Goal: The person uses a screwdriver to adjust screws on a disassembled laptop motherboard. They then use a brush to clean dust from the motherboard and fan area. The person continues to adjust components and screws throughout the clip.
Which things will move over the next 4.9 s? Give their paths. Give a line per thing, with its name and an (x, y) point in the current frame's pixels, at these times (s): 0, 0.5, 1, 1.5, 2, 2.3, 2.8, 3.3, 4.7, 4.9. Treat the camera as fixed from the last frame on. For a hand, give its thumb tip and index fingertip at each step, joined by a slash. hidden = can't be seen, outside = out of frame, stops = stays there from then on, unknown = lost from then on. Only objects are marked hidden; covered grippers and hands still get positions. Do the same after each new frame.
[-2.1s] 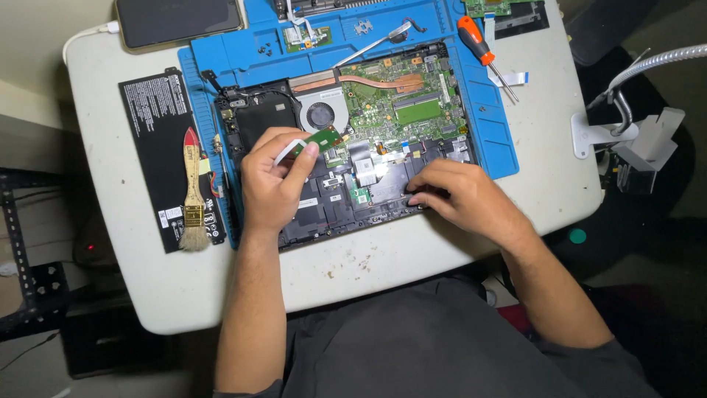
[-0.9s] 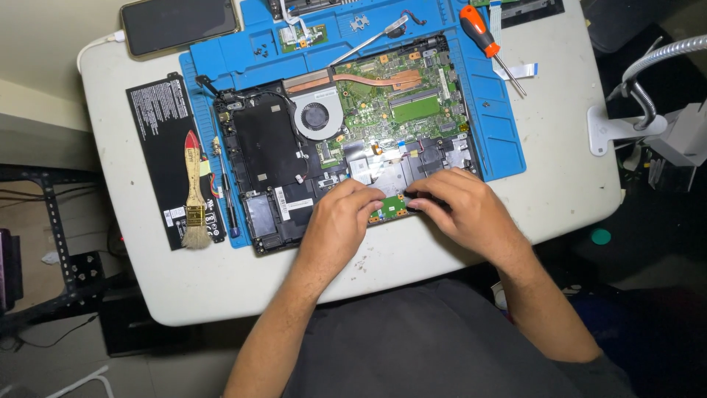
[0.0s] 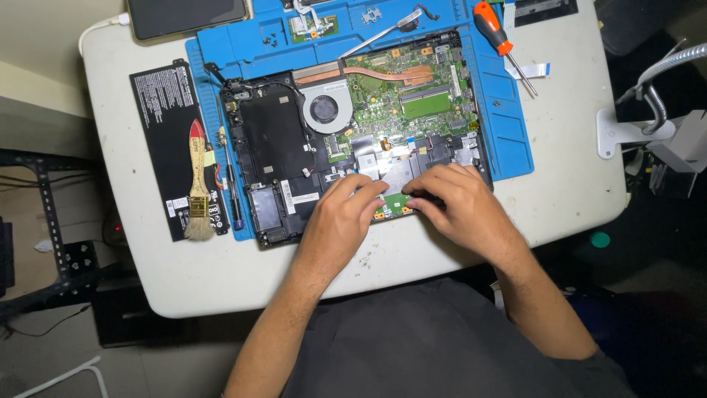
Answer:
small green circuit board with white ribbon cable: (393, 206) (384, 211) (380, 217) (373, 228) (385, 229) stops
black precision screwdriver with blue cap: (231, 182) (231, 182) (220, 179) (204, 201) (315, 262) (318, 264) (295, 255) (317, 275) (287, 269) (294, 287)
left hand: (382, 200)/(387, 187) (255, 190)/(250, 185) (228, 200)/(225, 215) (208, 243)/(205, 235) (297, 283)/(300, 268) (299, 282)/(306, 267) (293, 259)/(291, 255) (333, 283)/(313, 273) (294, 282)/(278, 269) (286, 315)/(269, 297)
right hand: (410, 205)/(406, 190) (391, 237)/(385, 219) (381, 244)/(381, 223) (382, 243)/(377, 222) (389, 207)/(392, 205) (410, 215)/(404, 206) (391, 215)/(391, 215) (379, 233)/(382, 229) (413, 194)/(413, 200) (412, 199)/(414, 204)

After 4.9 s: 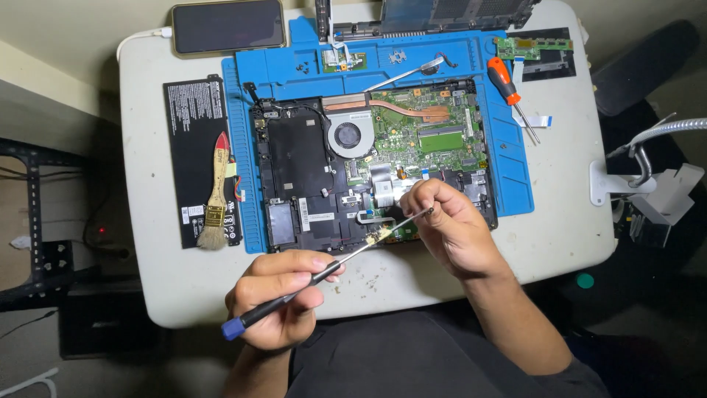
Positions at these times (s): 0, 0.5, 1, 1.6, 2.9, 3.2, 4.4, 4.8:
black precision screwdriver with blue cap: (320, 275) (317, 268) (297, 246) (349, 228) (397, 224) (411, 226) (342, 239) (348, 239)
left hand: (313, 299)/(297, 282) (309, 287)/(296, 272) (277, 262)/(269, 249) (370, 222)/(357, 225) (412, 221)/(424, 211) (410, 228)/(427, 222) (320, 242)/(269, 240) (328, 243)/(279, 240)
right hand: (430, 206)/(429, 213) (423, 203)/(418, 211) (425, 195)/(420, 203) (405, 228)/(412, 231) (403, 237)/(406, 235) (405, 236)/(408, 236) (446, 226)/(438, 230) (444, 226)/(438, 230)

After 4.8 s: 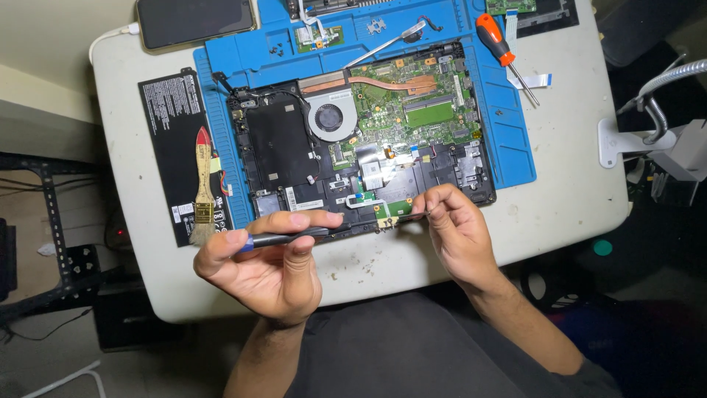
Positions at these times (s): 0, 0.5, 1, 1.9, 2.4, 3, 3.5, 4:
black precision screwdriver with blue cap: (318, 232) (335, 243) (410, 207) (417, 213) (421, 216) hidden hidden (442, 202)
left hand: (298, 237)/(242, 240) (323, 255)/(275, 269) (413, 214)/(405, 199) (443, 211)/(466, 206) (448, 225)/(477, 218) (430, 223)/(450, 206) (443, 222)/(475, 220) (434, 219)/(470, 219)
right hand: (434, 206)/(428, 210) (429, 204)/(425, 206) (414, 212)/(416, 200) (426, 203)/(444, 206) (428, 214)/(444, 206) (413, 216)/(420, 194) (421, 206)/(416, 203) (415, 211)/(411, 200)

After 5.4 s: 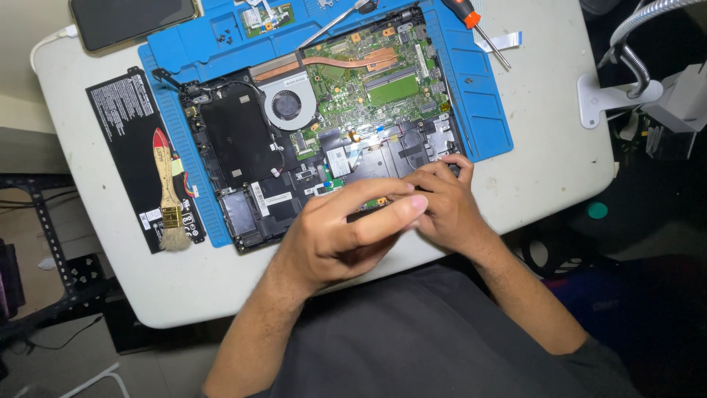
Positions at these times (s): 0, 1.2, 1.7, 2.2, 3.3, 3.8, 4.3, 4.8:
black precision screwdriver with blue cap: (400, 197) (260, 208) (259, 230) (275, 244) (256, 249) (262, 247) (312, 183) (370, 150)
left hand: (410, 223)/(425, 209) (235, 207)/(173, 199) (255, 239)/(186, 235) (300, 251)/(243, 270) (237, 268)/(168, 282) (255, 264)/(178, 285) (336, 187)/(299, 176) (388, 126)/(369, 84)
right hand: (395, 206)/(401, 201) (371, 217)/(375, 195) (339, 201)/(333, 201) (342, 196)/(345, 202) (392, 189)/(421, 168) (390, 188)/(424, 173) (372, 175)/(395, 164) (381, 172)/(399, 158)

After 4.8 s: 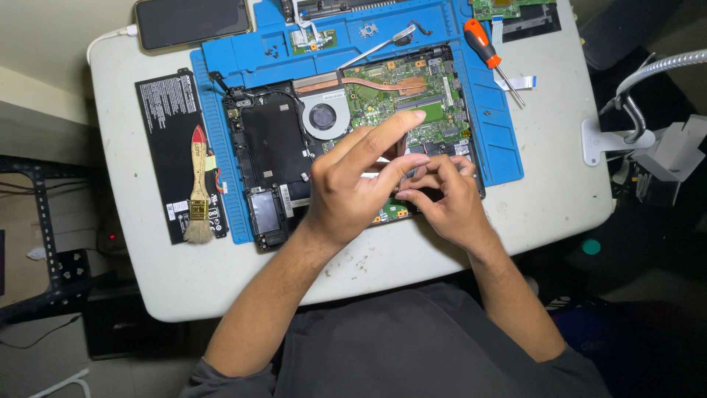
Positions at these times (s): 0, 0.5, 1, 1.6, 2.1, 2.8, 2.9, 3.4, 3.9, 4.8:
black precision screwdriver with blue cap: (407, 168) (405, 171) (389, 174) (369, 177) (327, 190) (328, 207) (332, 213) (364, 239) (305, 227) (299, 247)
left hand: (423, 149)/(416, 110) (423, 154)/(416, 118) (443, 182)/(473, 166) (377, 182)/(368, 141) (313, 193)/(268, 155) (342, 213)/(290, 187) (355, 219)/(309, 197) (369, 233)/(379, 234) (327, 227)/(294, 215) (276, 259)/(199, 268)
right hand: (399, 192)/(417, 181) (400, 192)/(420, 182) (420, 191)/(434, 188) (407, 215)/(427, 177) (402, 197)/(394, 198) (384, 202)/(379, 195) (382, 201)/(378, 198) (389, 203)/(384, 205) (422, 184)/(423, 190) (416, 205)/(416, 208)

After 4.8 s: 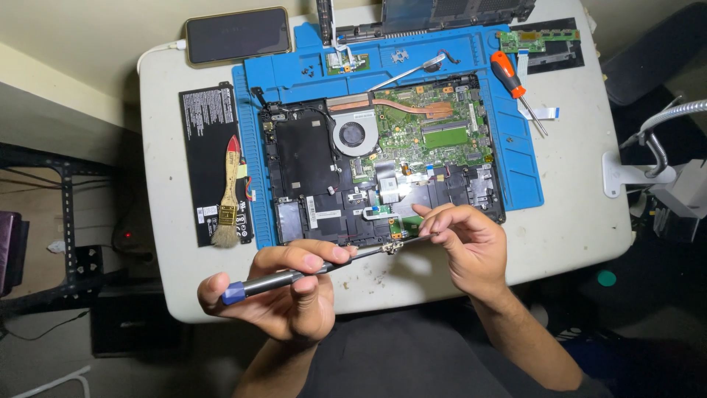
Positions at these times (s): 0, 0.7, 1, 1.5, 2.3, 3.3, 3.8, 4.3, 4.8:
black precision screwdriver with blue cap: (325, 266) (323, 252) (352, 217) (387, 202) (420, 240) (424, 233) (407, 241) (414, 242) (406, 219)
left hand: (301, 277)/(230, 281) (327, 262)/(254, 260) (370, 220)/(330, 194) (402, 207)/(384, 179) (403, 248)/(412, 224) (410, 237)/(410, 234) (407, 240)/(403, 237) (408, 235)/(412, 238) (400, 213)/(401, 223)
right hand: (436, 231)/(435, 233) (404, 241)/(412, 219) (390, 234)/(403, 212) (389, 236)/(410, 211) (426, 254)/(423, 210) (388, 236)/(417, 218) (394, 248)/(405, 233) (404, 243)/(402, 242) (399, 228)/(388, 214)

